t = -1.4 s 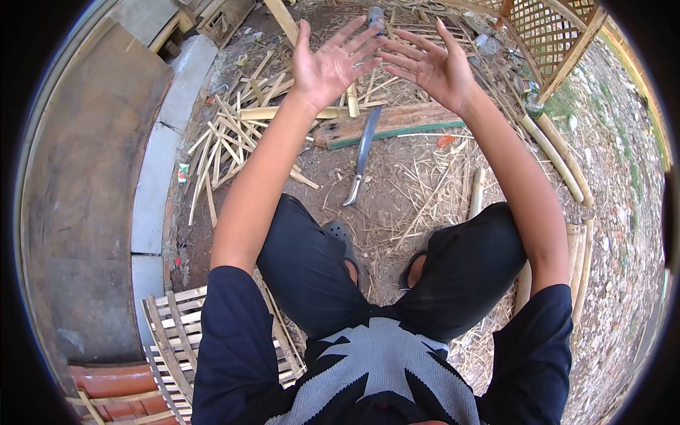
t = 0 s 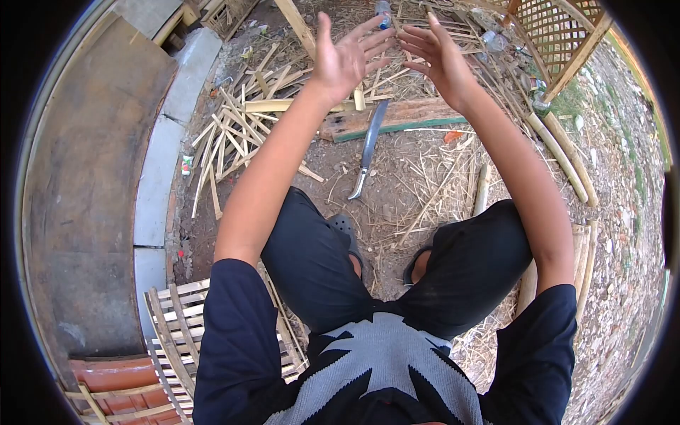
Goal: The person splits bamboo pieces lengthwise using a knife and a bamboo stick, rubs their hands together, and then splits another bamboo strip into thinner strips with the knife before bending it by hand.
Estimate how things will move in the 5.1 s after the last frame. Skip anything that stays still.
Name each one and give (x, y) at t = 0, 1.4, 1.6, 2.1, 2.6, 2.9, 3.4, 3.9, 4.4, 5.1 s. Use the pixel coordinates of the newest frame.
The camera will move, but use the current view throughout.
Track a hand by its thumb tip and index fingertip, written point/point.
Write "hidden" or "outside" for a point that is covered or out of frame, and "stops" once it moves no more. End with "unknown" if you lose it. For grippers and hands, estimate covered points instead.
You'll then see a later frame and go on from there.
left hand: (323, 14)/(383, 21) (390, 48)/(389, 48) (401, 37)/(395, 27) (407, 32)/(403, 22) (399, 25)/(400, 32) (393, 22)/(396, 31) (408, 40)/(406, 28) (401, 37)/(402, 29) stops
right hand: (435, 18)/(408, 29) (450, 8)/(413, 18) outside/(418, 1) outside outside outside outside outside outside outside/(397, 5)

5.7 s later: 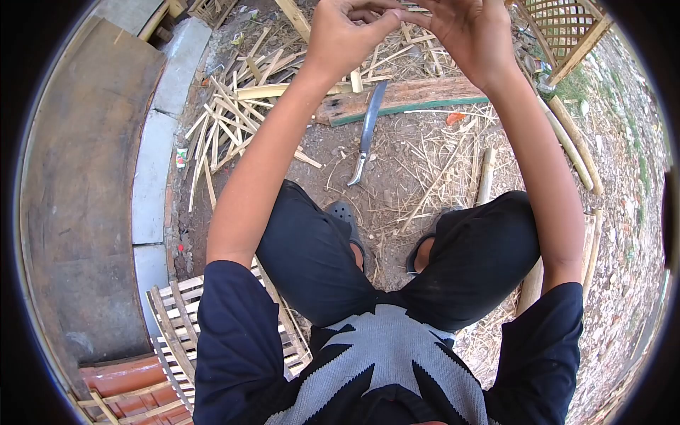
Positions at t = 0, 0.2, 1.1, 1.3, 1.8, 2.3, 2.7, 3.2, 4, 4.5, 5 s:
left hand: (400, 16)/(400, 11) (398, 15)/(398, 10) (397, 5)/(398, 15) (406, 15)/(395, 22) (420, 20)/(404, 22) (399, 18)/(378, 46) (409, 29)/(400, 44) (418, 58)/(410, 55) (414, 63)/(412, 74) (389, 96)/(382, 88) (355, 97)/(354, 81)

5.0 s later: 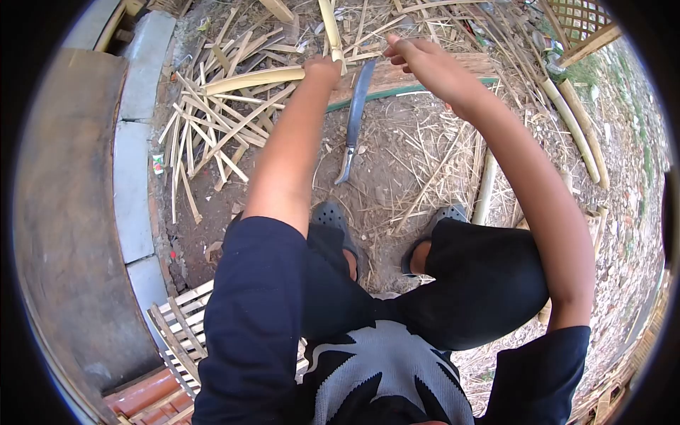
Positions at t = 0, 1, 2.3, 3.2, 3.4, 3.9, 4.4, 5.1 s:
wide split bamboo piece: (331, 29) (330, 13) outside (622, 154) (578, 168) (539, 260) (562, 240) (566, 225)
left hand: (337, 86)/(335, 64) (347, 63)/(337, 44) (353, 39)/outside (377, 14)/outside (319, 0)/(327, 0) (309, 13)/(312, 19) (363, 41)/(356, 32) (383, 54)/(374, 46)
right hand: (388, 38)/(389, 53) (405, 72)/(410, 88) outside/(413, 8) (405, 33)/(415, 27) (390, 65)/(399, 44) (372, 76)/(391, 61) (363, 28)/(384, 29) (405, 16)/(423, 9)

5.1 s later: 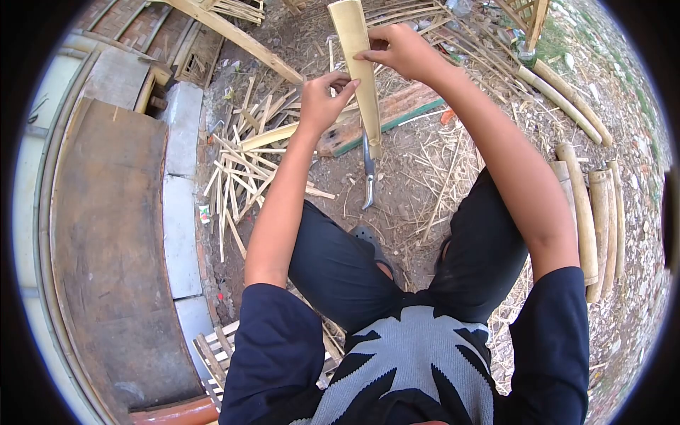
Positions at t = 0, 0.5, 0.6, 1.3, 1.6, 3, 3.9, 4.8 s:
wide split bamboo piece: (361, 72) (368, 86) (370, 91) (376, 93) (376, 94) (373, 96) (365, 95) (335, 70)
left hand: (357, 84)/(352, 81) (361, 87)/(355, 86) (361, 85)/(355, 85) (352, 70)/(346, 67) (349, 64)/(342, 56) (345, 65)/(339, 65) (338, 63)/(327, 74) (262, 86)/(268, 88)
right hand: (358, 56)/(370, 48) (361, 46)/(377, 42) (361, 53)/(372, 47) (362, 57)/(368, 51) (359, 57)/(364, 51) (367, 77)/(370, 69) (360, 60)/(366, 55) (384, 102)/(394, 96)

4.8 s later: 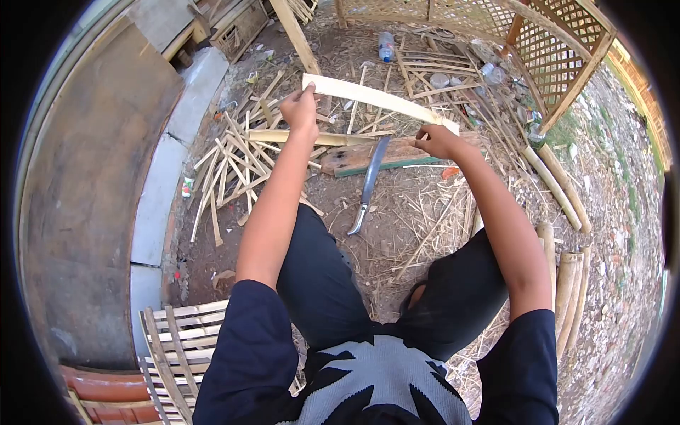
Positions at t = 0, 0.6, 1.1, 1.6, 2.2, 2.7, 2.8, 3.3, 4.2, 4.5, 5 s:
machete with metal handle: (370, 185) (370, 185) (369, 182) (372, 181) (380, 184) (392, 183) (397, 178) (407, 164) (434, 72) (412, 54) (413, 63)
wide split bamboo piece: (382, 100) (359, 106) (355, 104) (360, 100) (357, 98) (358, 103) (358, 104) (366, 109) (394, 101) (399, 89) (403, 90)
left hand: (312, 86)/(315, 90) (315, 85)/(313, 92) (317, 83)/(313, 90) (323, 79)/(319, 86) (326, 78)/(322, 84) (326, 79)/(321, 84) (326, 79)/(321, 84) (336, 81)/(329, 86) (377, 69)/(366, 73) (391, 66)/(379, 69) (397, 66)/(386, 69)
right hand: (413, 145)/(421, 142) (367, 193)/(377, 180) (350, 231)/(349, 204) (358, 227)/(361, 220) (383, 221)/(390, 208) (400, 208)/(407, 211) (409, 202)/(414, 208) (420, 178)/(432, 172) (449, 111)/(455, 109) (420, 105)/(430, 105) (418, 111)/(427, 111)

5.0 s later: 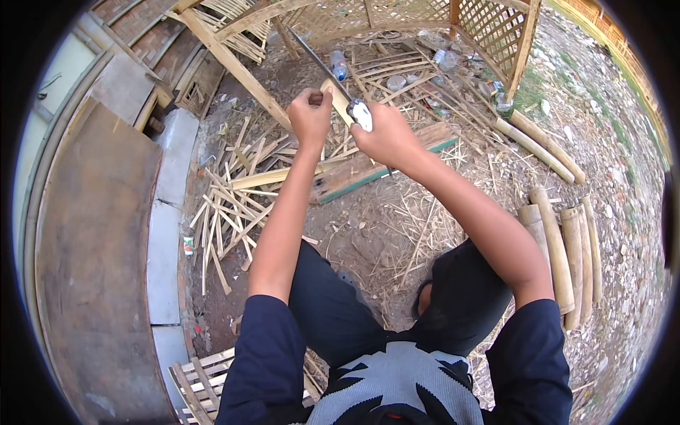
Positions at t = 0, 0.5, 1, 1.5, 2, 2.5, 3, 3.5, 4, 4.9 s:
machete with metal handle: (338, 85) (324, 68) (326, 83) (330, 70) (337, 88) (335, 83) (333, 86) (335, 77) stops
wide split bamboo piece: (343, 110) (336, 107) (337, 111) (334, 98) (345, 112) (344, 107) (342, 112) stops
left hand: (330, 90)/(323, 96) (324, 88)/(318, 94) (325, 92)/(319, 97) (319, 69)/(312, 75) (336, 93)/(329, 99) (335, 91)/(327, 97) (332, 91)/(323, 97) (333, 92)/(325, 97) (335, 89)/(328, 94) (331, 85)/(327, 88)
right hand: (356, 128)/(367, 123) (341, 115)/(355, 105) (347, 128)/(359, 122) (343, 118)/(361, 111) (352, 130)/(366, 125) (349, 127)/(363, 123) (348, 125)/(362, 123) (346, 119)/(363, 114) (347, 115)/(357, 126) (349, 117)/(366, 115)

